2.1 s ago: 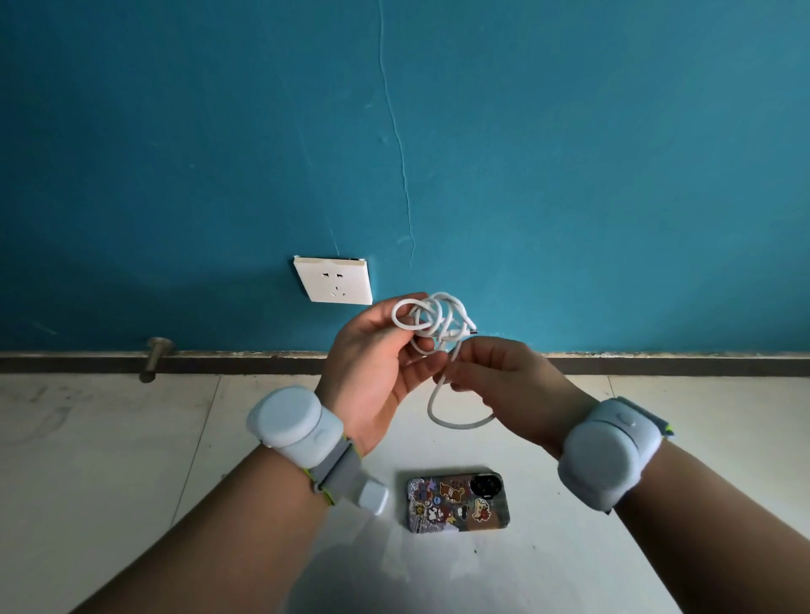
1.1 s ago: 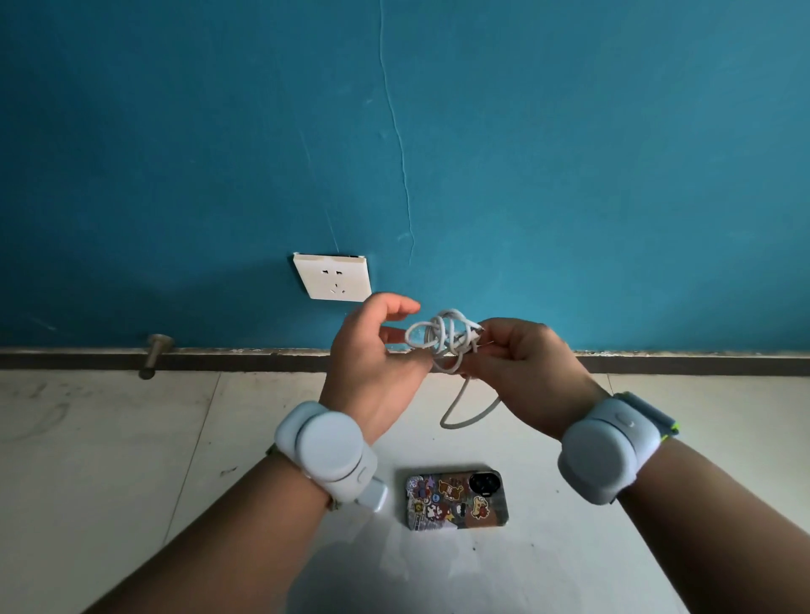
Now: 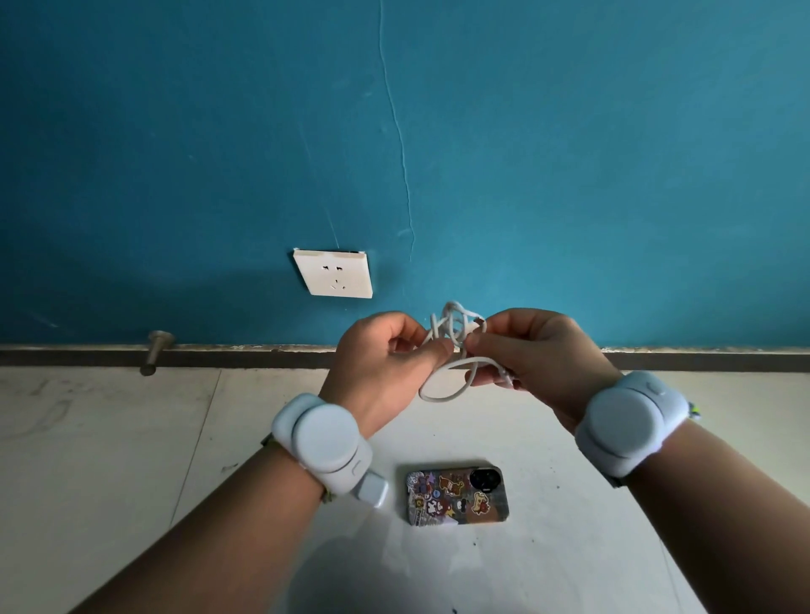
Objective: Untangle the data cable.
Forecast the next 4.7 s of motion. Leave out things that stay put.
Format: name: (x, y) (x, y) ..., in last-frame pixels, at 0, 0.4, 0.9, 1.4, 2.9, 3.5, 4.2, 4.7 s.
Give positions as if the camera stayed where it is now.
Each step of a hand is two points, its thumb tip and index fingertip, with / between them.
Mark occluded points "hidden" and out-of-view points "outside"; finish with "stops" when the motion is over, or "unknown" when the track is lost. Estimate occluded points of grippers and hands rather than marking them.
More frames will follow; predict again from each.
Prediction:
white data cable: (454, 342) (451, 337) (447, 333) (453, 335) (449, 359) (435, 355) (448, 344) (482, 327)
left hand: (452, 339)/(429, 347) (426, 315)/(428, 336) (392, 321)/(398, 321) (413, 320)/(418, 325) (418, 348)/(417, 310) (421, 343)/(406, 364) (404, 343)/(400, 363) (398, 357)/(406, 359)
right hand: (464, 344)/(474, 347) (462, 335)/(479, 334) (466, 342)/(479, 334) (473, 335)/(486, 330) (468, 367)/(477, 353) (456, 379)/(446, 355) (470, 340)/(469, 332) (521, 313)/(504, 311)

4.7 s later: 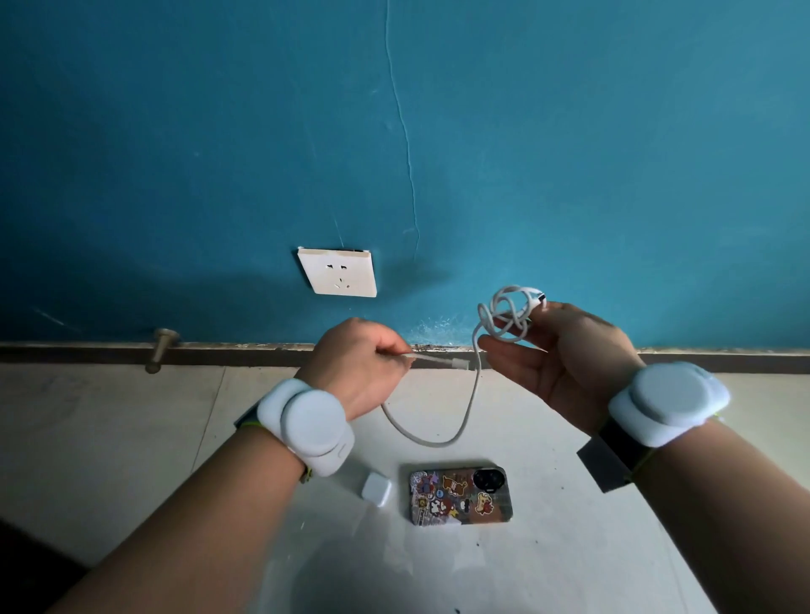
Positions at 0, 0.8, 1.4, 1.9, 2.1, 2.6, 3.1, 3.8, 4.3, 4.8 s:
white data cable: (487, 327) (464, 340) (464, 341) (455, 347) (448, 347) (430, 347) (440, 355) (433, 365) (433, 375) (433, 378)
left hand: (402, 356)/(410, 358) (451, 347)/(449, 356) (434, 337)/(435, 360) (465, 361)/(452, 297) (470, 366)/(470, 333) (448, 353)/(430, 358) (446, 366)/(433, 371) (441, 386)/(432, 385) (437, 391)/(427, 393) (438, 397)/(428, 400)
right hand: (527, 312)/(510, 310) (493, 321)/(459, 320) (485, 309)/(477, 316) (456, 332)/(458, 346) (443, 342)/(440, 356) (475, 337)/(471, 326) (487, 336)/(482, 328) (460, 363)/(460, 310) (473, 346)/(474, 358) (462, 369)/(455, 335)

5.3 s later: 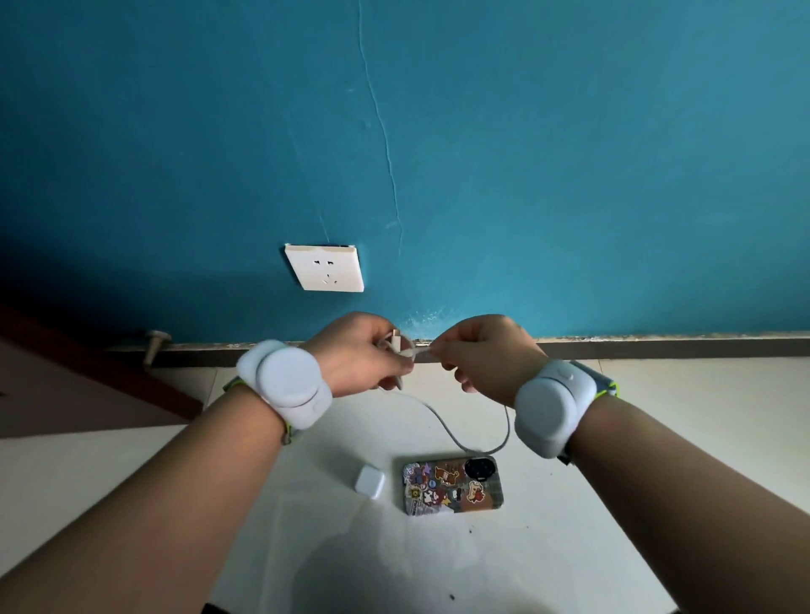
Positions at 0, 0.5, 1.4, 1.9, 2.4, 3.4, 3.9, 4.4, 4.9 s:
white data cable: (402, 361) (409, 359) (426, 327) (432, 323) (428, 329) (428, 326) (416, 338) (413, 343) (420, 325)
left hand: (409, 366)/(406, 360) (411, 339)/(403, 338) (407, 294)/(422, 310) (416, 305)/(415, 277) (404, 306)/(418, 299) (412, 301)/(414, 283) (414, 296)/(416, 275) (395, 296)/(406, 296) (414, 308)/(422, 281)
right hand: (439, 346)/(434, 359) (466, 314)/(460, 319) (442, 317)/(435, 316) (453, 310)/(444, 314) (446, 323)/(441, 321) (443, 321)/(449, 314) (438, 317)/(442, 322) (438, 327)/(443, 323) (443, 310)/(449, 299)

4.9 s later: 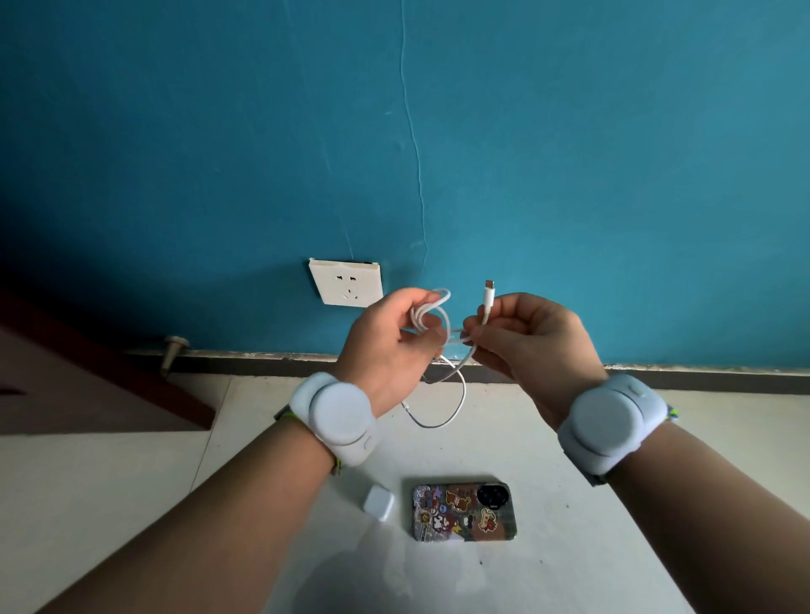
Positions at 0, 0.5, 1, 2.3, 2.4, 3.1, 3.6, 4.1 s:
white data cable: (443, 348) (442, 327) (449, 324) (452, 382) (453, 378) (461, 355) (456, 369) (464, 373)
left hand: (437, 330)/(447, 303) (434, 321)/(427, 277) (441, 335)/(450, 298) (448, 350)/(461, 349) (449, 355)/(462, 353) (430, 334)/(440, 335) (447, 344)/(446, 352) (434, 336)/(436, 344)
right hand: (467, 333)/(474, 323) (464, 342)/(486, 328) (471, 334)/(488, 318) (455, 355)/(447, 307) (458, 348)/(448, 325) (479, 310)/(487, 316) (462, 352)/(447, 329) (480, 316)/(477, 314)

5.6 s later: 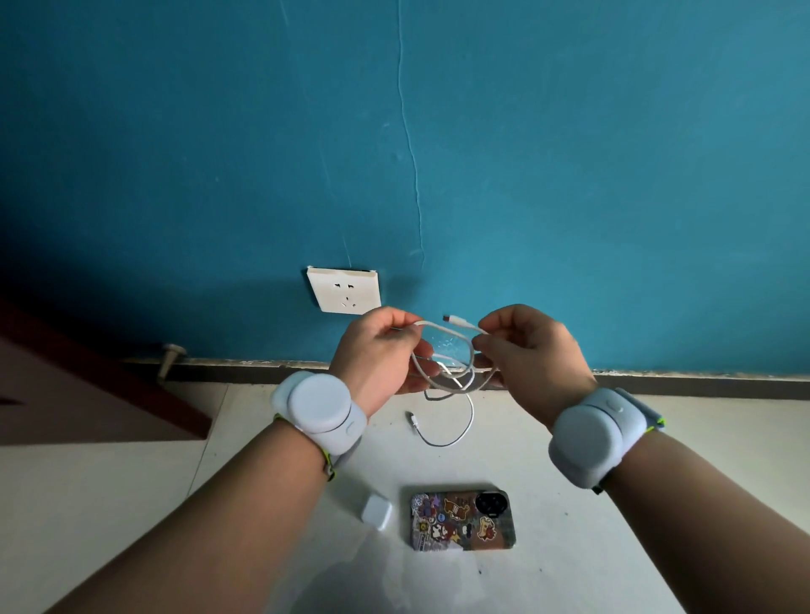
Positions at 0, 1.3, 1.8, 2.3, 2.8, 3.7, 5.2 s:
white data cable: (449, 373) (445, 378) (447, 401) (445, 372) (462, 370) (455, 369) (448, 376)
left hand: (414, 325)/(424, 325) (423, 309)/(438, 311) (440, 327)/(455, 329) (422, 358)/(426, 361) (375, 357)/(381, 363) (402, 360)/(407, 363) (443, 378)/(441, 383)
right hand: (480, 341)/(479, 333) (439, 335)/(434, 351) (448, 332)/(454, 358) (453, 361)/(453, 376) (488, 363)/(492, 379) (477, 361)/(482, 374) (453, 371)/(460, 386)

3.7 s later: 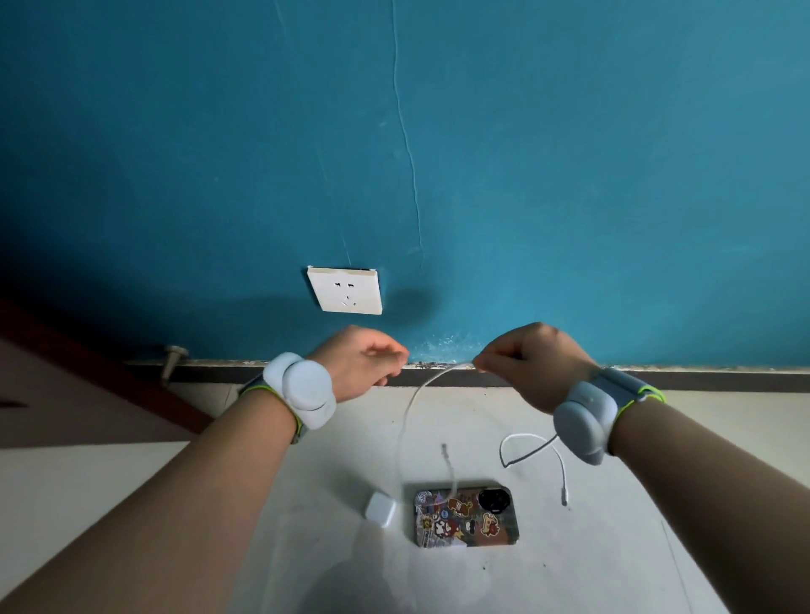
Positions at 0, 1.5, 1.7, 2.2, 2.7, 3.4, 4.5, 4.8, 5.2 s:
white data cable: (456, 366) (449, 372) (408, 337) (349, 483) (309, 503) (306, 509) (306, 515) stops
left hand: (403, 357)/(408, 360) (444, 374)/(442, 380) (387, 341)/(364, 361) (449, 379)/(453, 371) (375, 359)/(368, 374) (413, 362)/(421, 369) (431, 368)/(446, 378) (426, 361)/(432, 375) (437, 369)/(437, 376)
right hand: (477, 358)/(483, 370) (454, 367)/(461, 382) (483, 354)/(489, 369) (455, 369)/(458, 385) (489, 365)/(488, 381) (463, 366)/(458, 346) (458, 323)/(455, 329) (456, 334)/(450, 323) (452, 362)/(441, 361)

